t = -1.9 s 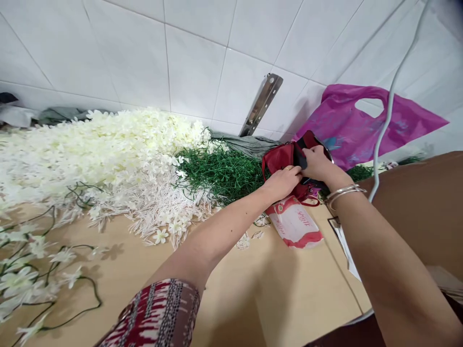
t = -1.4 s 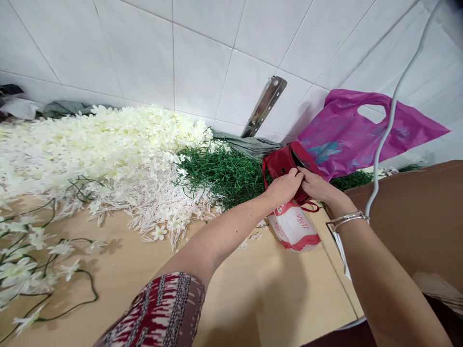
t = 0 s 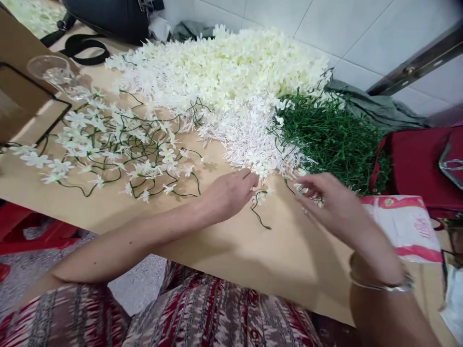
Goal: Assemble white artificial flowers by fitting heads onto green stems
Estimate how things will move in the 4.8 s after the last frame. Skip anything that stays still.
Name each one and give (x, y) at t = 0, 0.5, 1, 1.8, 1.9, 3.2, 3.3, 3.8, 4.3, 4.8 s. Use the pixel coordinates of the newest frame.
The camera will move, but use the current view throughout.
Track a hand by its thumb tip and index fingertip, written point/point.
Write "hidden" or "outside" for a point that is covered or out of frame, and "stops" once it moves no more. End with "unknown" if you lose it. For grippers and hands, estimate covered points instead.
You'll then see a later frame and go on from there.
white flower head: hidden hidden (263, 198) (284, 188) (282, 187) (269, 187) (270, 189) (267, 187) (274, 190) (276, 190)
small white plastic stamen: hidden hidden hidden (249, 173) (249, 175) (256, 176) (256, 174) (263, 184) (269, 190) (271, 190)
left hand: (250, 191)/(251, 190) (263, 219)/(258, 223) (263, 227)/(260, 230) (247, 174)/(249, 171) (249, 176)/(247, 174) (255, 177)/(255, 177) (256, 177)/(255, 175) (265, 186)/(261, 185) (269, 192)/(267, 190) (269, 191)/(270, 190)
right hand: (305, 193)/(302, 184) (304, 184)/(299, 181) (263, 198)/(262, 194) (285, 188)/(282, 186) (284, 188)/(280, 186) (269, 190)/(266, 190) (269, 192)/(266, 194) (267, 193)/(275, 193) (270, 193)/(285, 190) (273, 193)/(282, 184)

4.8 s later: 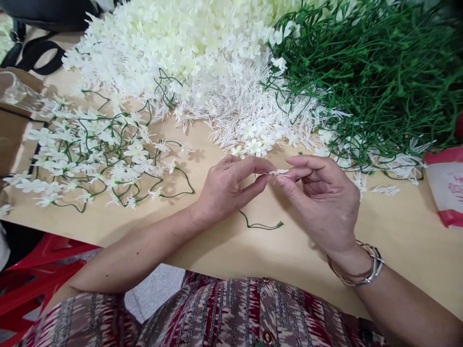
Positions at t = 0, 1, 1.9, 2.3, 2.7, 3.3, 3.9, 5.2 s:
green stem with a white blossom: (249, 225) (249, 225) (266, 206) (263, 175) (268, 184) (268, 184) (268, 188) (266, 176)
white flower head: (280, 173) (285, 176) (314, 155) (291, 179) (286, 184) (287, 184) (283, 186) (277, 174)
small white plastic stamen: (273, 173) (280, 175) (309, 158) (290, 185) (284, 191) (286, 190) (280, 190) (281, 177)
left hand: (269, 175)/(272, 174) (271, 178)/(276, 176) (273, 213)/(273, 217) (267, 179)/(264, 178) (273, 187)/(270, 185) (274, 186)/(270, 184) (276, 189)/(272, 191) (277, 178)/(269, 180)
right hand: (276, 176)/(286, 162) (280, 179)/(280, 174) (309, 154)/(318, 155) (287, 177)/(289, 180) (282, 184)/(281, 186) (280, 184)/(280, 187) (274, 183)/(275, 188) (290, 178)/(291, 175)

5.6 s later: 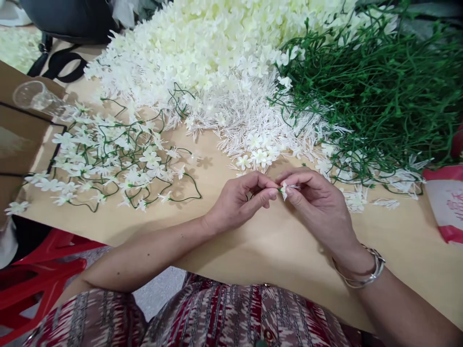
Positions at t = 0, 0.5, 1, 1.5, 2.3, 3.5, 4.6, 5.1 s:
green stem with a white blossom: (273, 190) (233, 191) (188, 193) (188, 193) hidden hidden hidden hidden
white flower head: (284, 191) (232, 182) (184, 173) (184, 173) hidden hidden hidden hidden
small bunch of green stems: hidden hidden hidden hidden (348, 158) (305, 180) hidden hidden
left hand: (283, 193)/(274, 195) (191, 137)/(173, 106) (236, 170)/(248, 158) (253, 182)/(254, 160) (235, 166)/(226, 131) (246, 176)/(241, 179) (249, 188)/(220, 121) (224, 180)/(221, 126)
right hand: (282, 189)/(282, 188) (286, 187)/(284, 180) (281, 188)/(280, 184) (290, 177)/(291, 168) (338, 155)/(338, 149) (304, 168)/(301, 166) (230, 180)/(212, 148) (211, 176)/(181, 161)

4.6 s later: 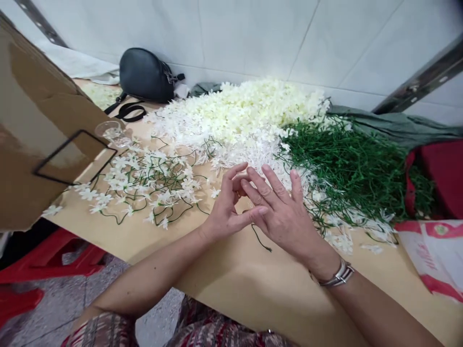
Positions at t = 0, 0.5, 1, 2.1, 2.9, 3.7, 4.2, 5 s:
left hand: (267, 213)/(251, 166) (253, 203)/(249, 169) (251, 198)/(253, 186) (258, 202)/(260, 198) (264, 208)/(257, 202) (263, 208)/(264, 199) (262, 210)/(259, 206) (263, 205)/(262, 206)
right hand: (249, 208)/(240, 182) (236, 202)/(220, 187) (242, 206)/(228, 207) (237, 245)/(251, 244) (251, 263)/(260, 259) (252, 261)/(259, 260) (252, 260)/(261, 261) (255, 256)/(265, 259)

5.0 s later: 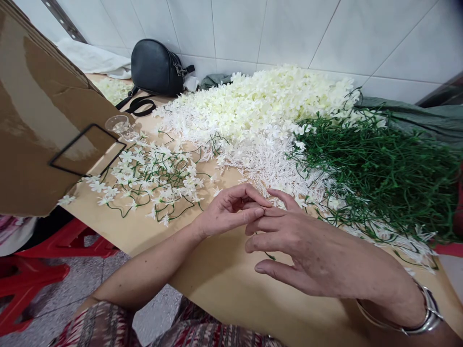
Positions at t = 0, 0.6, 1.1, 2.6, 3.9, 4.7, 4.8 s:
left hand: (267, 212)/(267, 212) (267, 214)/(268, 210) (268, 215)/(265, 207) (287, 246)/(291, 220) (267, 263)/(282, 217) (278, 216)/(281, 209) (280, 216)/(283, 203)
right hand: (255, 266)/(266, 271) (256, 266)/(267, 271) (256, 260)/(263, 266) (269, 239)/(278, 240) (285, 232)/(285, 234) (310, 193)/(309, 198) (316, 190)/(313, 195)

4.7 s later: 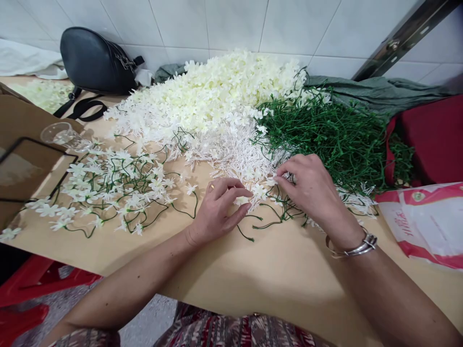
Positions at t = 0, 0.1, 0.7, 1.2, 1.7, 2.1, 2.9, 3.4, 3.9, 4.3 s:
small white plastic stamen: hidden hidden (237, 188) (231, 183) (237, 186) (239, 188) (245, 165) (249, 172) hidden hidden
left hand: (248, 204)/(250, 196) (250, 202)/(250, 191) (237, 190)/(235, 190) (232, 186)/(230, 184) (238, 190)/(238, 188) (241, 191)/(238, 193) (253, 168)/(243, 169) (248, 173)/(247, 172) (260, 197)/(300, 166) (249, 196)/(278, 165)
right hand: (276, 175)/(275, 181) (278, 172)/(277, 177) (265, 184)/(259, 188) (253, 208)/(254, 212) (271, 181)/(271, 186) (271, 176)/(269, 178) (277, 170)/(270, 174) (267, 178)/(248, 161) (257, 170)/(239, 160) (242, 174)/(225, 158)

